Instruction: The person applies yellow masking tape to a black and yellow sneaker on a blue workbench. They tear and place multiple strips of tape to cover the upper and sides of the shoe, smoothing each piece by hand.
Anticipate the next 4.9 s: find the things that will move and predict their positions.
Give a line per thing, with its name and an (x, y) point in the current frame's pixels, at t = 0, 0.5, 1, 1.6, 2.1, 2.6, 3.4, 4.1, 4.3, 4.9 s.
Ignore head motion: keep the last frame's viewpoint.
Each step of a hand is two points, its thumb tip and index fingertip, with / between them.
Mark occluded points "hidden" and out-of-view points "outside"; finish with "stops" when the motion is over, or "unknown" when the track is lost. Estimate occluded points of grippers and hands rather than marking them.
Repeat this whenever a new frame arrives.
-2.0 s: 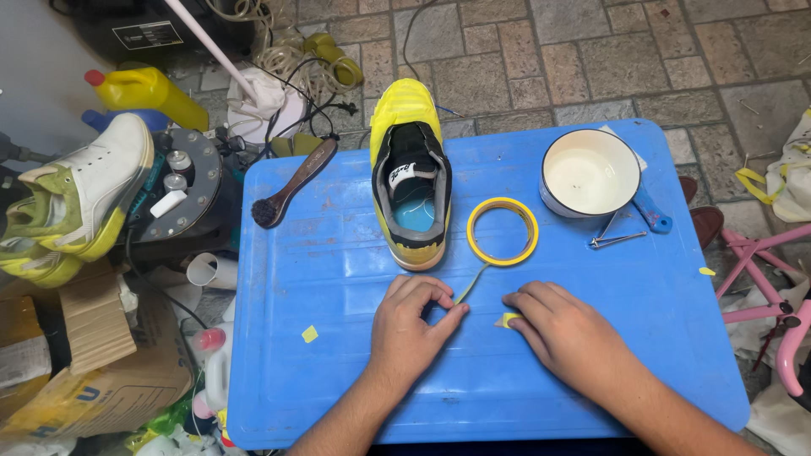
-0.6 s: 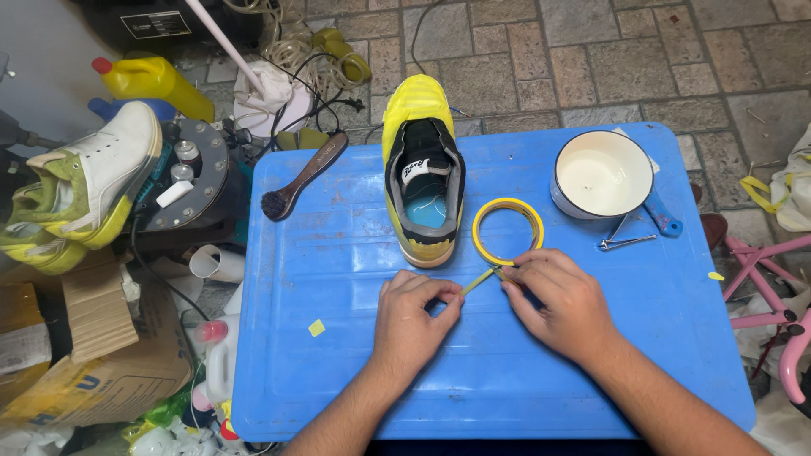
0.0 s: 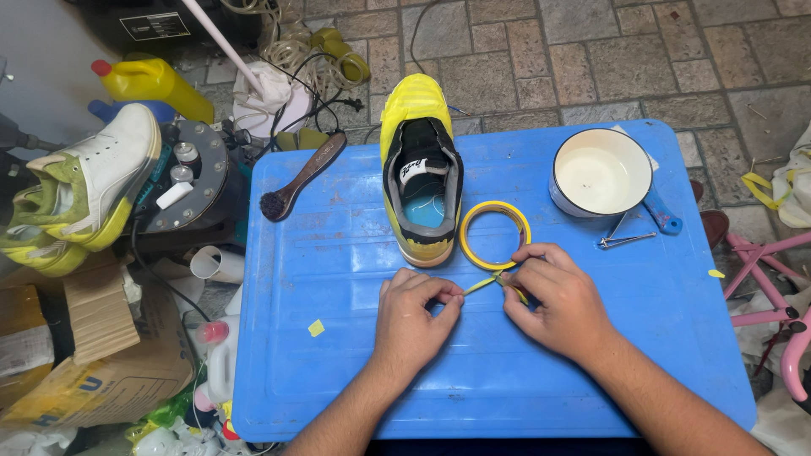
small blade with yellow grip: (516, 290) (492, 274) (535, 298) (493, 307) (490, 311) hidden hidden hidden hidden hidden
short strip of yellow tape: (480, 285) (482, 294) (476, 289) (465, 321) (475, 301) (487, 328) (475, 331) (474, 328) (479, 322) (488, 306)
left hand: (459, 301)/(457, 298) (468, 318)/(469, 313) (452, 311)/(452, 303) (465, 305)/(454, 292) (481, 324)/(476, 310) (479, 339)/(480, 329) (481, 337)/(476, 325) (488, 328)/(488, 319) (487, 324)/(485, 314) (497, 340)/(498, 319)
right hand: (508, 291)/(509, 281) (497, 284)/(499, 275) (519, 298)/(512, 275) (497, 313)/(494, 306) (497, 309)/(489, 294) (489, 332)/(489, 324) (492, 332)/(491, 323) (496, 325)/(498, 319) (496, 323)/(493, 315) (511, 310)/(505, 312)

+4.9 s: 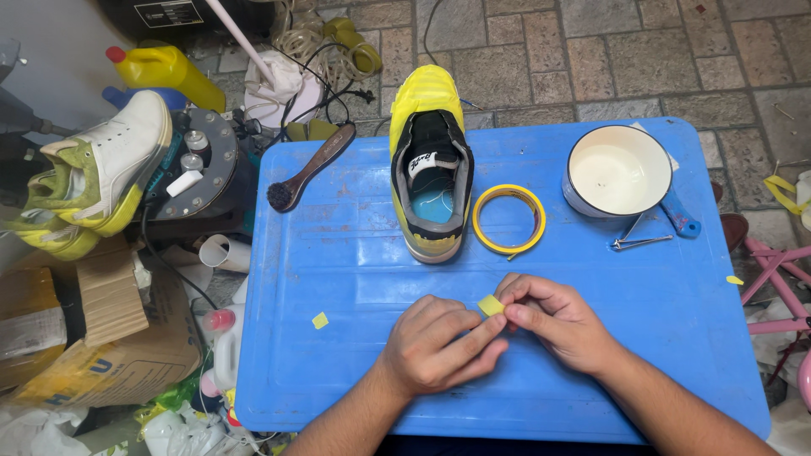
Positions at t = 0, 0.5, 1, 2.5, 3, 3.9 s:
small blade with yellow grip: hidden hidden (524, 305) hidden (540, 302) (540, 302)
short strip of yellow tape: (490, 305) (478, 314) (463, 297) (440, 245) (437, 243) (431, 241)
left hand: (499, 341)/(500, 319) (489, 325)/(492, 300) (468, 301)/(462, 291) (419, 257)/(412, 248) (418, 255)/(411, 248) (407, 252)/(405, 239)
right hand: (514, 310)/(508, 311) (506, 320)/(496, 321) (517, 283)/(509, 273) (470, 246)/(464, 241) (463, 245)/(461, 242) (459, 247)/(459, 236)

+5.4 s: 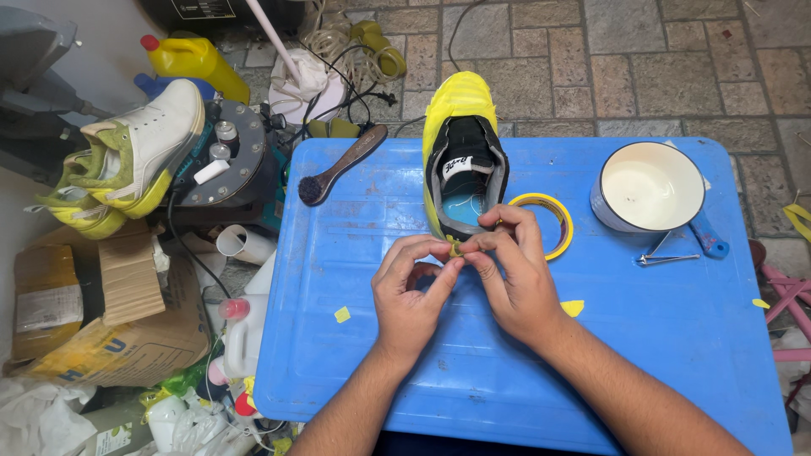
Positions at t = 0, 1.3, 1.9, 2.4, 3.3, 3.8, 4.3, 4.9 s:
left hand: (458, 262)/(448, 245) (446, 248)/(447, 238) (444, 245)/(442, 233) (445, 239)/(439, 231) (454, 246)/(450, 232) (445, 246)/(445, 233) (453, 246)/(447, 231) (440, 245)/(443, 233)
right hand: (470, 255)/(471, 247) (479, 249)/(477, 231) (477, 250)/(476, 231) (482, 248)/(479, 234) (491, 242)/(492, 237) (476, 249)/(498, 242) (471, 259)/(495, 240) (490, 244)/(497, 242)

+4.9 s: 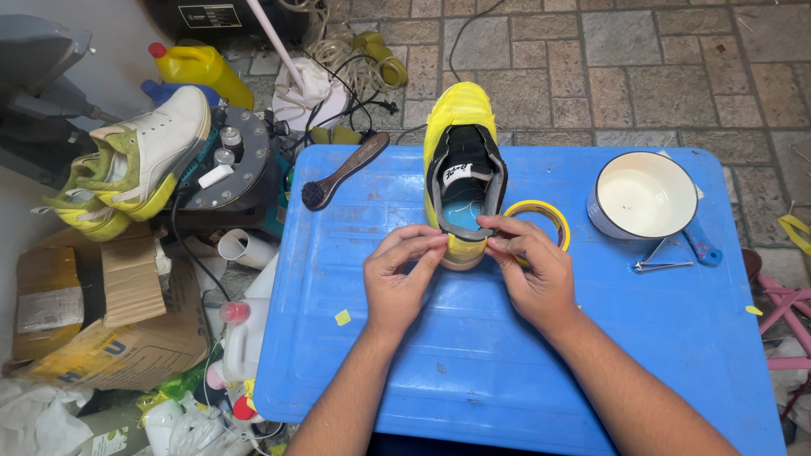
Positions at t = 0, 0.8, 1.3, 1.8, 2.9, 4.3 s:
black and yellow sneaker: (465, 175) (466, 175) (449, 191) (454, 191) (448, 238) (447, 236)
roll of yellow masking tape: (535, 233) (534, 237) (551, 261) (555, 266) (567, 276) (517, 327)
short strip of yellow tape: (466, 247) (486, 250) (486, 250) (486, 250) hidden hidden
left hand: (440, 248)/(443, 237) (469, 268)/(457, 217) (488, 281)/(466, 243) (508, 305)/(497, 271) (447, 257)/(431, 230) (508, 330)/(516, 304)
right hand: (490, 247)/(497, 246) (547, 277)/(535, 259) (538, 291)/(544, 264) (545, 311)/(552, 275) (594, 283)/(582, 267) (528, 332)/(510, 328)

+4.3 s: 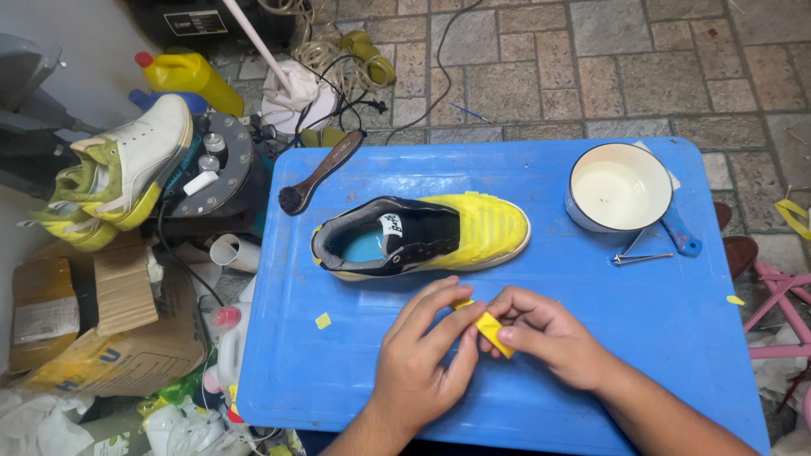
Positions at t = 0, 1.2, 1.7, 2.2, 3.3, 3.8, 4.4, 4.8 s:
roll of yellow masking tape: (484, 328) (491, 321) (452, 363) (435, 358) (391, 317) (395, 314) stops
left hand: (475, 331)/(480, 304) (482, 362)/(464, 328) (443, 336)/(443, 328) (434, 324)/(415, 296) (370, 322)/(362, 321) (422, 357)/(354, 335) (434, 354)/(368, 337) (440, 353)/(372, 341)
right hand: (503, 332)/(487, 328) (505, 315)/(504, 308) (476, 331)/(472, 327) (464, 324)/(467, 318) (479, 242)/(490, 238) stops

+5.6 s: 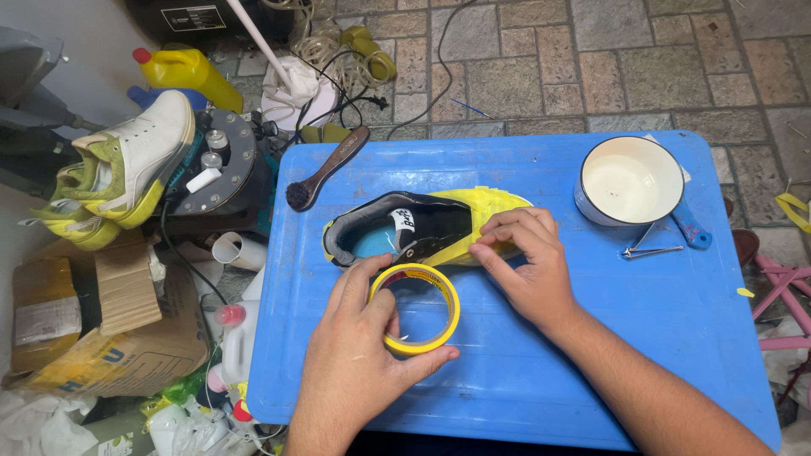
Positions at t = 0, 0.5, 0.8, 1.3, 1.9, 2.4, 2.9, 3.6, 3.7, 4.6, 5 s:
black and yellow sneaker: (432, 229) (432, 229) (432, 229) (432, 229) (428, 230) (427, 232) (429, 230) (437, 247) stops
roll of yellow masking tape: (413, 308) (415, 307) (415, 307) (414, 306) (406, 314) (361, 314) (324, 309) (292, 263) (292, 261) (289, 252) (291, 248)
left hand: (450, 356)/(384, 340) (450, 355)/(383, 341) (452, 353)/(387, 342) (447, 354)/(383, 341) (441, 362)/(378, 340) (393, 355)/(337, 341) (357, 340)/(302, 343) (323, 267)/(266, 278) (323, 266)/(263, 280) (325, 256)/(275, 276) (327, 253)/(279, 275)
right hand: (476, 250)/(484, 243) (493, 252)/(501, 238) (487, 258)/(493, 244) (482, 269)/(488, 253) (443, 261)/(440, 240) (443, 261)/(446, 246) (443, 262)/(448, 246) (449, 227)/(450, 212) (440, 225)/(452, 207) (433, 236)/(456, 207) (436, 241)/(452, 211)

